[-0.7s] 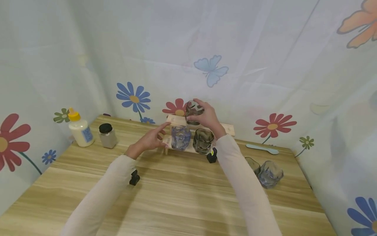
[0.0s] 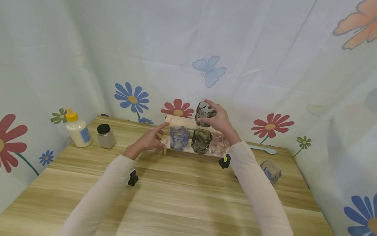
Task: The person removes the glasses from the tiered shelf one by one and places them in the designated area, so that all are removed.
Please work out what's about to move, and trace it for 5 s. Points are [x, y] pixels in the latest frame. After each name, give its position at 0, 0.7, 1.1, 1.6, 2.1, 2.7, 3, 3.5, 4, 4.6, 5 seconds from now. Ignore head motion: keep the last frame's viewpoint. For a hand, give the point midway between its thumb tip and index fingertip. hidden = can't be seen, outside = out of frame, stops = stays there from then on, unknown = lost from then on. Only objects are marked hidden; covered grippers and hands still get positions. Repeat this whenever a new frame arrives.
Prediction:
smoky green glass: [205, 113] [217, 119] [227, 123] [239, 128] [246, 133] [257, 141] [263, 144] [274, 149] [284, 155] [292, 160] [295, 165]
right hand: [198, 109] [210, 115] [219, 119] [230, 123] [238, 128] [249, 136] [254, 138] [266, 143] [275, 147] [284, 152] [286, 157]

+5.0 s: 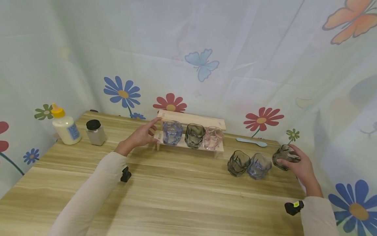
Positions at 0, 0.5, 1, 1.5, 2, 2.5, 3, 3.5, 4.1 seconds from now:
smoky green glass: [285, 157] [282, 164] [279, 166] stops
right hand: [277, 150] [274, 158] [270, 161] [269, 162] [269, 162] [270, 161] [275, 154] [267, 146] [251, 138]

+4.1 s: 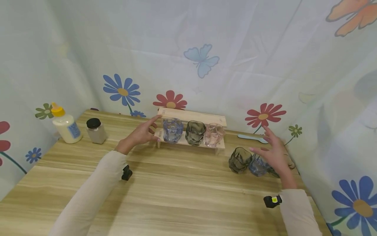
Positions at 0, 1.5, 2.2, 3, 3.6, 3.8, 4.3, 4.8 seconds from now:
right hand: [252, 135] [223, 131] [214, 133] [208, 132] stops

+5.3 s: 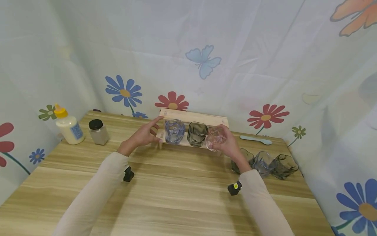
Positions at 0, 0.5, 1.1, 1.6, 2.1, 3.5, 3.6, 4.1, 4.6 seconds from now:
pink glass: [216, 138] [219, 140] [222, 142] [223, 146] [225, 152] [230, 168] [231, 169] [237, 176] [240, 179]
right hand: [209, 135] [212, 136] [216, 138] [216, 142] [217, 148] [222, 164] [223, 165] [229, 172] [233, 174]

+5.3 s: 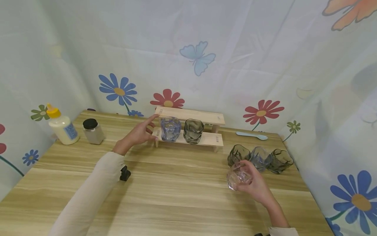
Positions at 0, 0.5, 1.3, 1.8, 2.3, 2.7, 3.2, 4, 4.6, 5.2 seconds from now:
right hand: [232, 173] [233, 173] [235, 174] [237, 171] [236, 162] [230, 153] [224, 145] [208, 136] [200, 133] [194, 128]

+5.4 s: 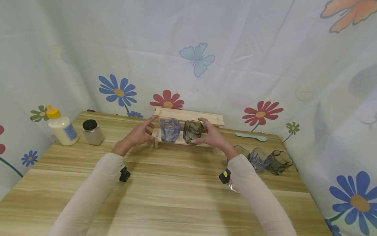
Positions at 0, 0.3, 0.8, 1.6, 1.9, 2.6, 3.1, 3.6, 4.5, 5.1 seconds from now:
smoky green glass: [193, 132] [193, 132] [193, 132] [192, 132] [193, 133] [194, 132] [199, 133] [206, 136] [219, 144] [230, 149]
right hand: [191, 128] [189, 128] [185, 128] [185, 128] [185, 129] [187, 129] [192, 129] [198, 132] [210, 138] [222, 143]

